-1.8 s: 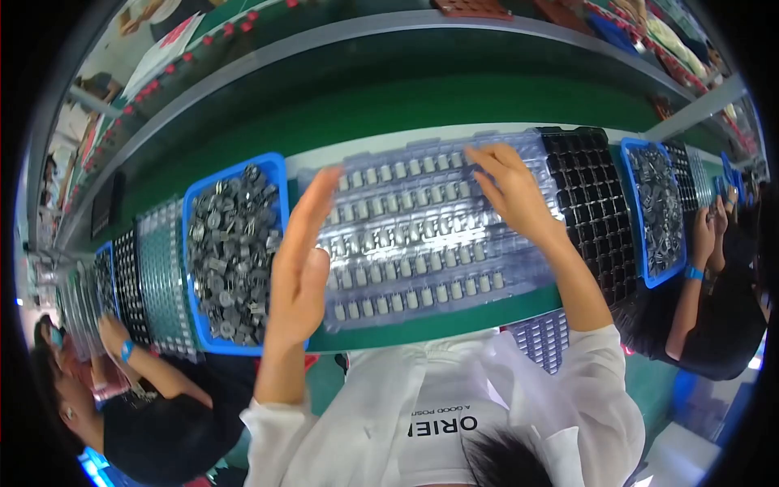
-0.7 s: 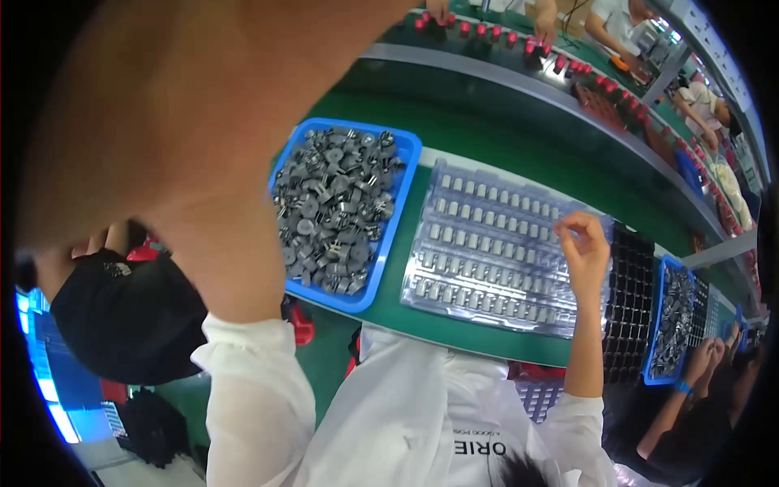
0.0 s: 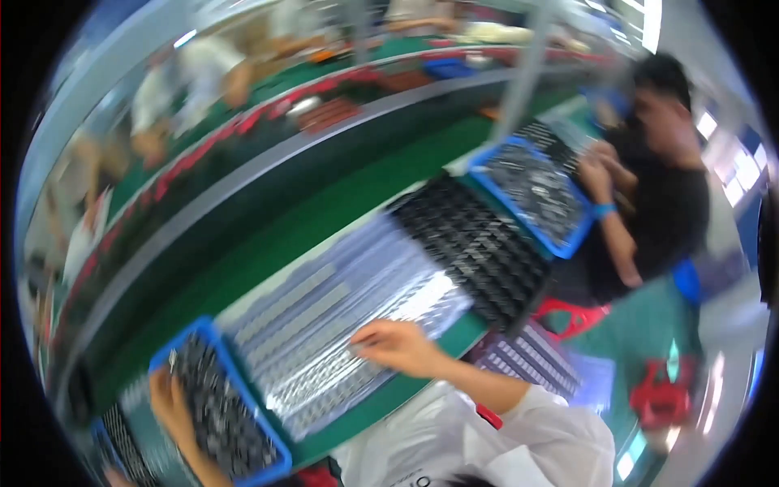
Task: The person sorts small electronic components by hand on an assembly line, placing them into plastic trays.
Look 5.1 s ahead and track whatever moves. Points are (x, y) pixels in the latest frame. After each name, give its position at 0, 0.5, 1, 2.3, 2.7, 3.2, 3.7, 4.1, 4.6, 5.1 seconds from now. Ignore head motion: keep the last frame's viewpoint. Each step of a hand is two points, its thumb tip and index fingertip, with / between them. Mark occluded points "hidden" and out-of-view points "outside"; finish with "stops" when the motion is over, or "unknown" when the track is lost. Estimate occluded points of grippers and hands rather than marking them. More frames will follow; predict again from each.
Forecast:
gray round plastic housing: (172, 359) (287, 360) (352, 341) (342, 365) (349, 365) (354, 370) (356, 373) (360, 370) (398, 214) hidden
small silver motor: (353, 347) (356, 333) (380, 326) (367, 352) (371, 353) (374, 359) (375, 362) (367, 369) hidden hidden
left hand: (172, 380)/(164, 369) (280, 366)/(279, 353) (356, 360)/(350, 339) (358, 376)/(325, 334) (361, 376)/(333, 333) (364, 380)/(348, 343) (366, 384)/(347, 349) (361, 384)/(344, 348) (365, 404)/(332, 360) (219, 343)/(211, 327)
right hand: (361, 355)/(351, 343) (366, 341)/(359, 332) (383, 335)/(373, 323) (366, 360)/(357, 358) (373, 360)/(362, 358) (377, 365)/(366, 360) (381, 368)/(365, 365) (382, 370)/(366, 360) (411, 219)/(405, 210) (417, 200)/(405, 190)

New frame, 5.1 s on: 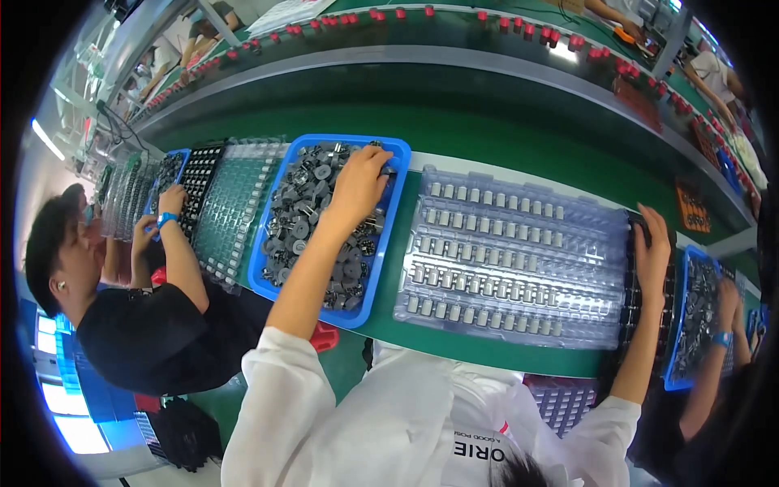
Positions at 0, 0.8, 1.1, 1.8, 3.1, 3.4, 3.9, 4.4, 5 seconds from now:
gray round plastic housing: hidden (436, 230) (493, 275) (508, 302) (621, 244) (622, 238) hidden hidden hidden
gray round plastic housing: hidden hidden hidden hidden (355, 163) (379, 187) (485, 259) (504, 283) (506, 298)
small silver motor: (560, 213) (562, 211) (531, 273) (514, 300) (629, 245) hidden hidden hidden hidden
small silver motor: (559, 239) (559, 239) (559, 239) (559, 239) (559, 239) (559, 239) (558, 238) (530, 280) (513, 300)
left hand: (384, 176)/(390, 157) (436, 241)/(446, 218) (485, 292)/(494, 274) (499, 317)/(508, 269) (352, 170)/(354, 156) (366, 189)/(369, 180) (479, 276)/(489, 250) (485, 296)/(498, 282) unknown
right hand: (641, 225)/(640, 207) (559, 215)/(560, 208) (530, 290)/(534, 270) (522, 316)/(525, 304) (624, 256)/(629, 245) (628, 251)/(627, 235) (559, 247)/(561, 234) (529, 295)/(535, 272) (523, 313)/(522, 301)

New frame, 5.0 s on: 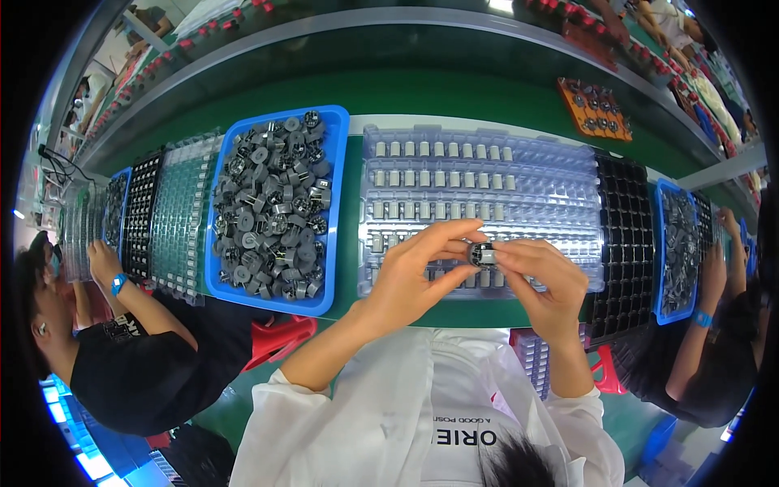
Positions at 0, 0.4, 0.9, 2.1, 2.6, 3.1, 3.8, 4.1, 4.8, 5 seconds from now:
gray round plastic housing: (480, 253) (473, 253) (528, 242) hidden hidden hidden hidden hidden (602, 198) (602, 198)
gray round plastic housing: hidden hidden hidden (440, 219) (466, 230) (478, 252) (470, 255) (510, 254) (594, 216) hidden
gray round plastic housing: hidden hidden hidden hidden hidden hidden hidden hidden (325, 147) (388, 200)
small silver motor: (488, 256) (480, 254) (532, 241) hidden hidden hidden hidden hidden (605, 198) (605, 198)
small silver motor: (510, 183) (510, 183) (510, 183) (511, 182) (508, 223) (489, 253) (476, 254) (517, 253) hidden hidden
right hand: (501, 268)/(499, 255) (497, 267)/(495, 255) (535, 258)/(542, 240) (515, 192)/(516, 181) (506, 239)/(507, 215) (502, 267)/(500, 254) (492, 267)/(490, 256) (518, 268)/(524, 249) (601, 230)/(602, 217) (584, 221)/(580, 201)

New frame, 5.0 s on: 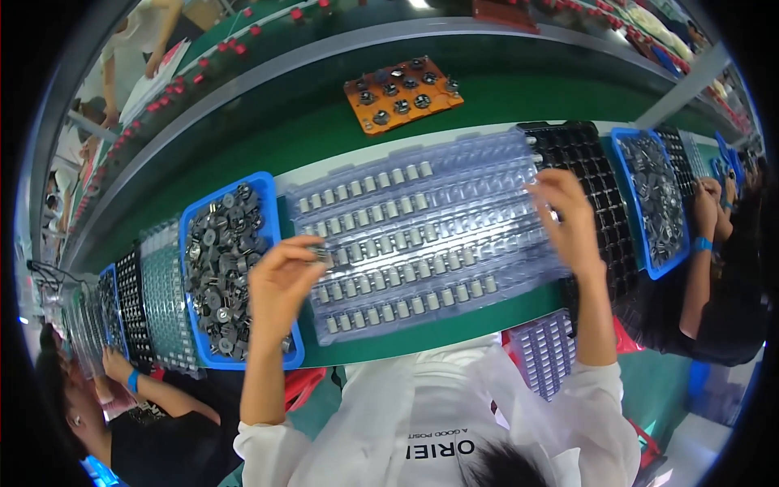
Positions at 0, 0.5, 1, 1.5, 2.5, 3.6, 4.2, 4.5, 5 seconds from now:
gray round plastic housing: (321, 254) (383, 260) (404, 276) (412, 285) (408, 290) (553, 173) stops
gray round plastic housing: hidden hidden hidden hidden hidden (258, 255) (340, 266) (379, 280) (409, 292)
small silver motor: (420, 202) (423, 205) (414, 275) (408, 291) (399, 295) (562, 172) stops
small silver motor: (469, 257) (469, 257) (469, 257) (469, 257) (469, 257) (469, 257) (469, 257) (477, 253) (437, 281)
left hand: (320, 269)/(316, 257) (384, 274)/(383, 261) (399, 298)/(393, 263) (406, 307)/(398, 266) (404, 308)/(395, 269) (254, 273)/(254, 247) (338, 282)/(324, 246) (393, 294)/(380, 267) (408, 309)/(402, 272)
right hand: (533, 210)/(521, 192) (429, 211)/(426, 197) (436, 285)/(427, 267) (433, 293)/(423, 286) (426, 298)/(413, 290) (564, 183)/(565, 172) (472, 267)/(466, 248) (475, 264)/(472, 255) (447, 294)/(441, 279)

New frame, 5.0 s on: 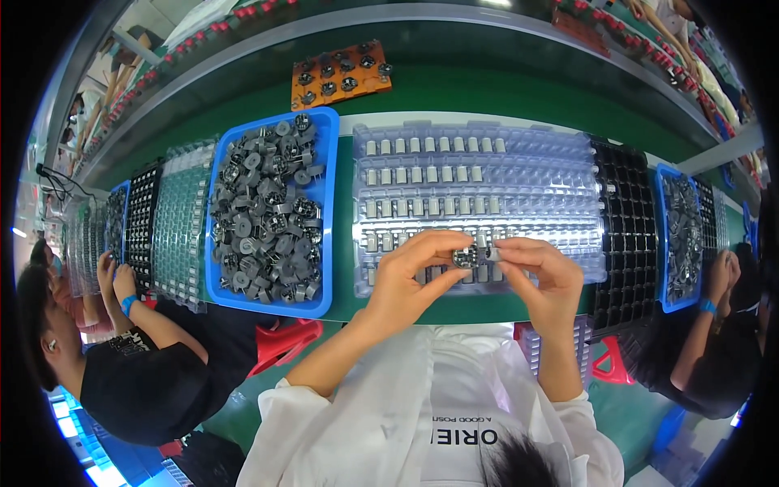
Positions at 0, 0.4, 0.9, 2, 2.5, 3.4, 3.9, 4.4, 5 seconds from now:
gray round plastic housing: (465, 257) (476, 262) (469, 261) (595, 220) hidden hidden hidden hidden (604, 225)
gray round plastic housing: hidden hidden hidden (278, 163) (374, 215) (474, 256) (477, 267) (472, 273) (615, 232)
small silver motor: (492, 253) (485, 264) (477, 259) (595, 220) hidden hidden hidden hidden (607, 225)
small silver motor: (513, 239) (513, 239) (513, 239) (513, 239) (513, 239) (497, 255) (485, 267) (478, 270) (619, 233)
left hand: (458, 274)/(464, 235) (471, 282)/(468, 225) (466, 279)/(465, 226) (286, 169)/(282, 149) (369, 230)/(372, 213) (465, 272)/(469, 227) (471, 284)/(474, 232) (462, 287)/(469, 240) (289, 182)/(287, 157)
right hand: (502, 267)/(503, 250) (500, 276)/(496, 264) (488, 278)/(486, 265) (598, 235)/(601, 223) (561, 251)/(561, 227) (505, 273)/(505, 254) (497, 278)/(497, 268) (485, 285)/(486, 271) (605, 249)/(615, 237)

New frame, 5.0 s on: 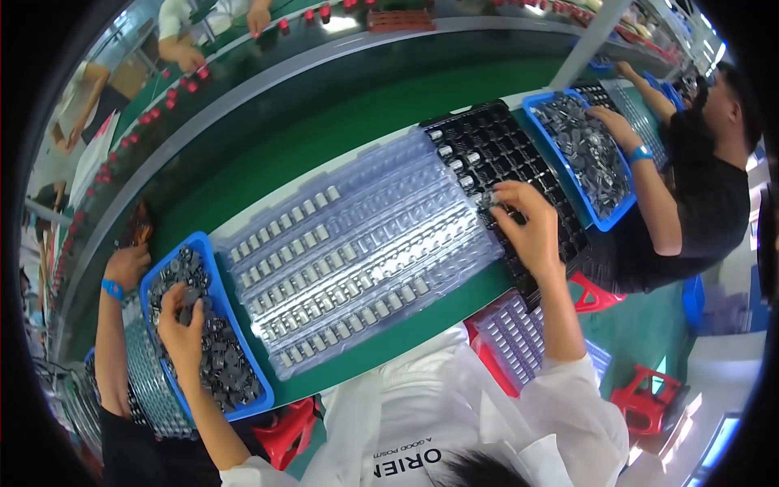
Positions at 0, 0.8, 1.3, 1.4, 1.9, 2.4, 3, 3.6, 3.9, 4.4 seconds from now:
gray round plastic housing: (487, 200) (486, 210) (485, 217) stops
gray round plastic housing: (190, 297) (301, 297) (290, 297) (295, 297) (341, 296) (345, 307) (345, 310) (360, 315) (381, 298) (481, 173)
small silver motor: (493, 197) (491, 208) (489, 215) stops
small silver motor: (348, 252) (347, 246) (347, 256) (337, 262) (353, 287) (343, 306) (339, 313) (352, 318) (380, 297) (486, 172)
left hand: (199, 308)/(187, 288) (297, 305)/(293, 280) (294, 309)/(285, 286) (298, 310)/(290, 286) (350, 321)/(336, 292) (348, 324)/(330, 297) (351, 326)/(327, 291) (215, 288)/(210, 274) (204, 293)/(194, 275) (184, 283)/(177, 272)
right hand: (489, 220)/(492, 203) (357, 268)/(342, 248) (341, 265)/(337, 256) (345, 275)/(337, 258) (374, 291)/(363, 277) (374, 307)/(361, 298) (371, 311)/(356, 304) (375, 323)/(364, 307) (397, 307)/(391, 290) (497, 183)/(495, 169)

